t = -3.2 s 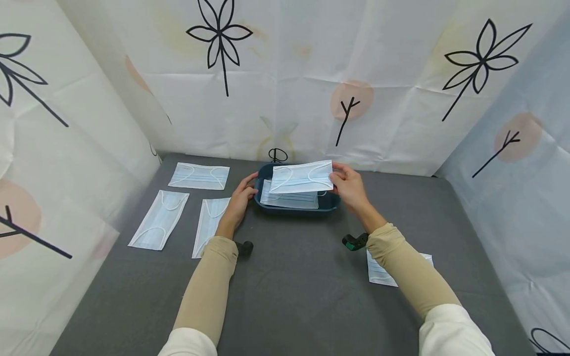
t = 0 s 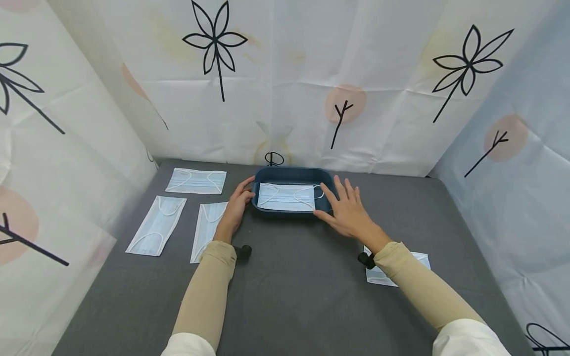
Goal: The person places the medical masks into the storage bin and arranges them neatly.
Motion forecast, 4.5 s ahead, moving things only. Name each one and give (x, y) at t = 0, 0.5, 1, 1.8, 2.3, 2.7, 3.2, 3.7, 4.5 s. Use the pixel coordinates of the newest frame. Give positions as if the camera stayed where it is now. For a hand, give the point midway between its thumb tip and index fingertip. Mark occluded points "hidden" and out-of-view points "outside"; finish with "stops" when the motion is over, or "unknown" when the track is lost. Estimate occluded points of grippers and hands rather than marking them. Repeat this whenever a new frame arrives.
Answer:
light blue medical mask: (395, 270) (395, 270) (395, 270) (395, 270) (395, 270) (395, 270) (401, 267) (399, 258) (395, 224)

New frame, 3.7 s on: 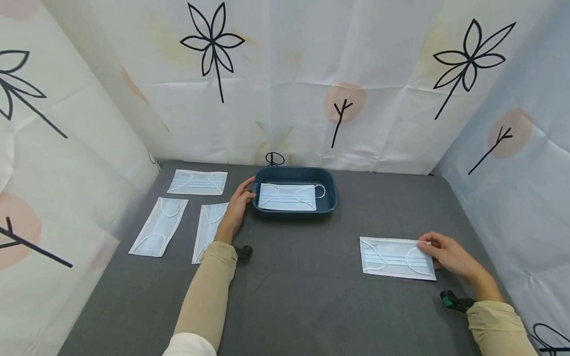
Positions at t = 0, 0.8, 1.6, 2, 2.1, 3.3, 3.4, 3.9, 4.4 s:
light blue medical mask: (397, 258) (393, 224) (374, 205) (365, 198) (362, 197) (332, 193) (329, 192) (318, 190) (303, 187)
right hand: (416, 245) (420, 214) (403, 194) (392, 187) (389, 187) (357, 180) (354, 179) (341, 176) (326, 172)

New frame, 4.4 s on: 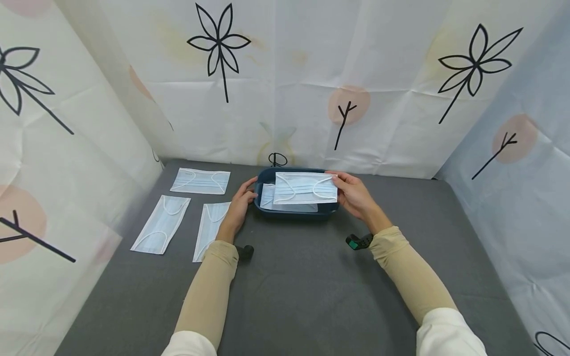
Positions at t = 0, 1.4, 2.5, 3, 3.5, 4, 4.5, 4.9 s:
light blue medical mask: (305, 188) (286, 191) (290, 197) stops
left hand: (254, 186) (254, 186) (254, 185) (254, 185) (259, 179) (253, 179) (231, 182) (221, 188)
right hand: (329, 173) (304, 175) (299, 179) (318, 185) (329, 191) (331, 195) stops

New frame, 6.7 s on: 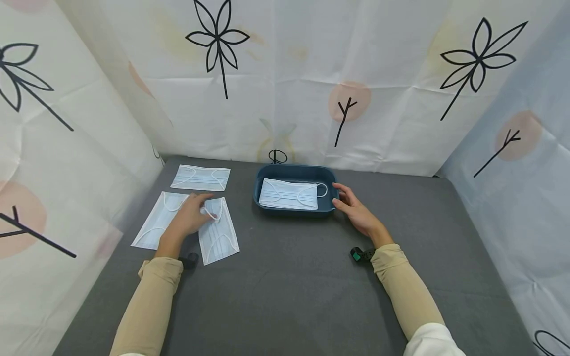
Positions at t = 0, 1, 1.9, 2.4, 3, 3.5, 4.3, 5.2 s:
light blue medical mask: (217, 229) (214, 217) (237, 196) (251, 187) (268, 177) (286, 181) (292, 189) (289, 194)
left hand: (210, 206) (199, 195) (212, 177) (225, 174) (243, 167) (264, 169) (272, 175) (275, 172)

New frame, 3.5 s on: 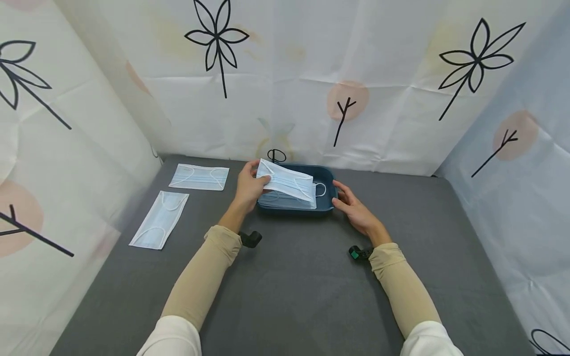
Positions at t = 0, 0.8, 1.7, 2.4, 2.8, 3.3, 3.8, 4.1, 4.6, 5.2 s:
light blue medical mask: (285, 181) (290, 189) (288, 194) stops
left hand: (263, 168) (270, 174) (274, 172) (271, 171) (254, 167) (236, 165) (221, 164) (215, 167) (207, 164) (194, 168)

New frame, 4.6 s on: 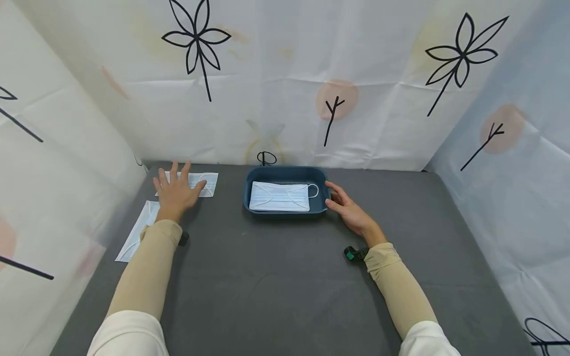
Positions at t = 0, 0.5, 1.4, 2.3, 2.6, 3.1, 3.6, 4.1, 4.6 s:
light blue medical mask: (189, 183) (189, 183) (190, 184) (193, 186) (192, 183) (194, 182) (194, 183) (196, 181) (199, 175)
left hand: (194, 171) (181, 175) (175, 180) (169, 178) (165, 174) (170, 175) (169, 177) (172, 176) (174, 172)

